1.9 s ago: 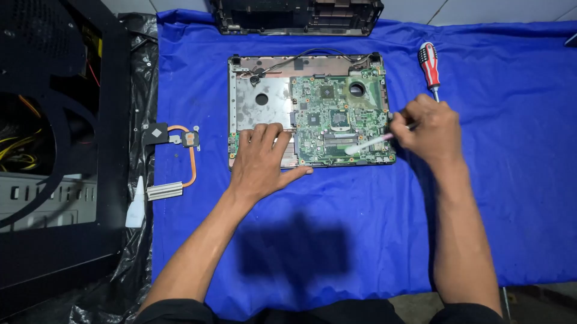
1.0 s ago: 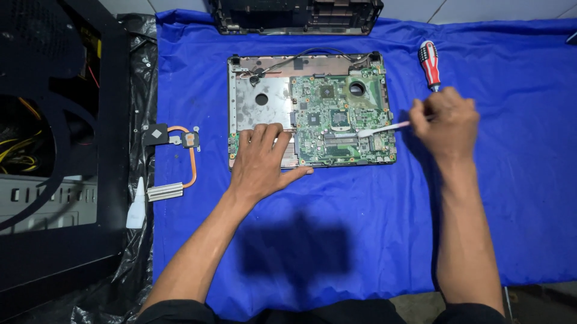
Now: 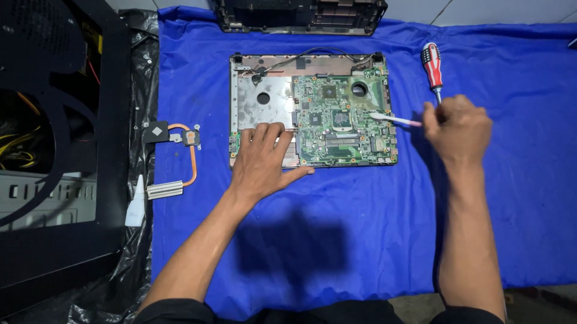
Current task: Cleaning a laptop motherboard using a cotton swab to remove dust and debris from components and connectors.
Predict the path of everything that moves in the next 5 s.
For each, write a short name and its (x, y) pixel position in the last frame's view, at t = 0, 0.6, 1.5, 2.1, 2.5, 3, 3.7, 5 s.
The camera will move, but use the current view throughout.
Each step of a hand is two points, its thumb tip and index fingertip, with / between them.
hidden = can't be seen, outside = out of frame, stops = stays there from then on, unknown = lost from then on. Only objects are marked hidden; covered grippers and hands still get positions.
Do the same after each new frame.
white and pink toothbrush: (407, 121) (402, 120) (415, 119) (408, 117) (397, 133) (408, 142) (420, 131) (422, 115)
right hand: (429, 103)/(442, 119) (404, 105)/(425, 113) (432, 101)/(444, 114) (425, 99)/(439, 114) (409, 106)/(423, 123) (418, 116)/(427, 126) (439, 109)/(449, 120) (439, 93)/(448, 112)

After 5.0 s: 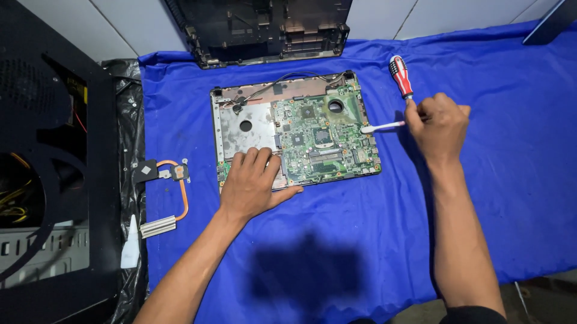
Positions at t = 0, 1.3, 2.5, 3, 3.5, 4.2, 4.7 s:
white and pink toothbrush: (398, 124) (357, 122) (325, 113) (325, 110) (328, 112) (322, 130) (329, 140)
right hand: (410, 102)/(421, 119) (361, 120)/(372, 117) (345, 132)/(330, 117) (349, 126)/(333, 111) (351, 126)/(336, 116) (346, 136)/(327, 131) (350, 137)/(337, 140)

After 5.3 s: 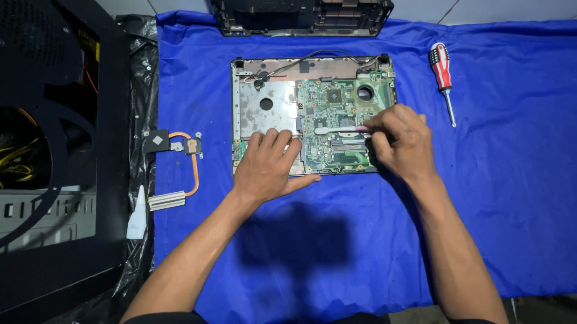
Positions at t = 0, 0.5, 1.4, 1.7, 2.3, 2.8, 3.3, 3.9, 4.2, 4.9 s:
white and pink toothbrush: (355, 129) (353, 135) (393, 152) (361, 152) (360, 139) (350, 138) (348, 137) (355, 137) (356, 132) (377, 130)
right hand: (378, 128)/(367, 129) (372, 132)/(361, 134) (407, 129)/(400, 128) (373, 128)/(367, 122) (367, 112)/(371, 101) (353, 121)/(358, 114) (358, 121)/(370, 135) (365, 121)/(378, 134) (364, 118)/(379, 132) (390, 111)/(404, 126)

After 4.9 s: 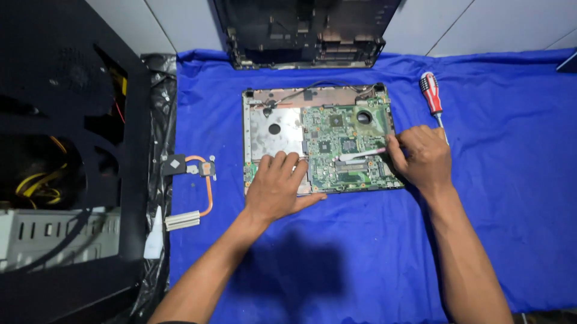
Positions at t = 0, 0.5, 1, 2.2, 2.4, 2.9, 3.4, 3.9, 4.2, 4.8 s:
white and pink toothbrush: (377, 151) (377, 153) (376, 153) (381, 137) (379, 135) (380, 134) (376, 135) (366, 136) (361, 131) (351, 120)
left hand: (327, 194)/(302, 168) (328, 196)/(300, 170) (327, 195)/(301, 170) (353, 277)/(353, 253) (400, 283)/(392, 257) unknown
right hand: (389, 134)/(401, 147) (384, 138)/(399, 145) (387, 140)/(396, 151) (386, 135)/(399, 140) (384, 134)/(399, 138) (385, 132)/(400, 136) (378, 138)/(393, 139) (370, 134)/(379, 136) (367, 131)/(373, 133) (372, 129)/(360, 123)

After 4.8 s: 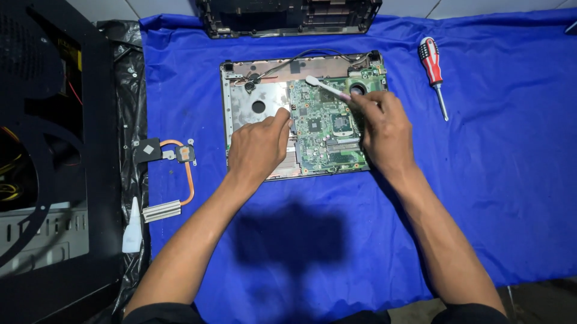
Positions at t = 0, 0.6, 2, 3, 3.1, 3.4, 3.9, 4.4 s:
white and pink toothbrush: (343, 95) (343, 98) (329, 96) (343, 108) (362, 95) (384, 107) (398, 117) (410, 117)
right hand: (365, 106)/(353, 99) (346, 108)/(346, 104) (330, 97)/(339, 103) (358, 110)/(349, 105) (378, 101)/(370, 96) (407, 103)/(401, 103) (432, 105)/(429, 108) (443, 105)/(433, 103)

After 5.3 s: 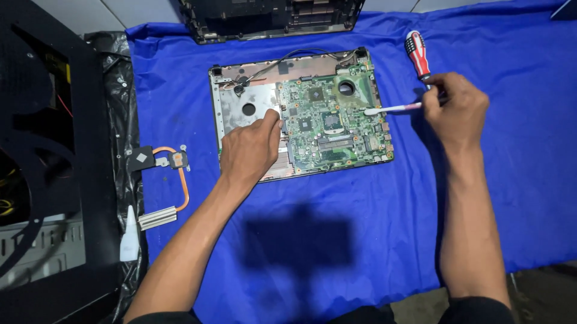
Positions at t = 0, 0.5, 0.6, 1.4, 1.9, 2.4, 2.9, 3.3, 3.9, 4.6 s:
white and pink toothbrush: (406, 107) (391, 112) (400, 106) (388, 115) (413, 117) (406, 117) (413, 119) (419, 128) (416, 137) (398, 135)
right hand: (437, 90)/(428, 81) (403, 93)/(420, 111) (411, 85)/(432, 101) (399, 95)/(416, 112) (420, 96)/(432, 108) (408, 96)/(443, 109) (437, 98)/(441, 104) (441, 111)/(449, 120) (431, 109)/(438, 118) (416, 103)/(424, 115)

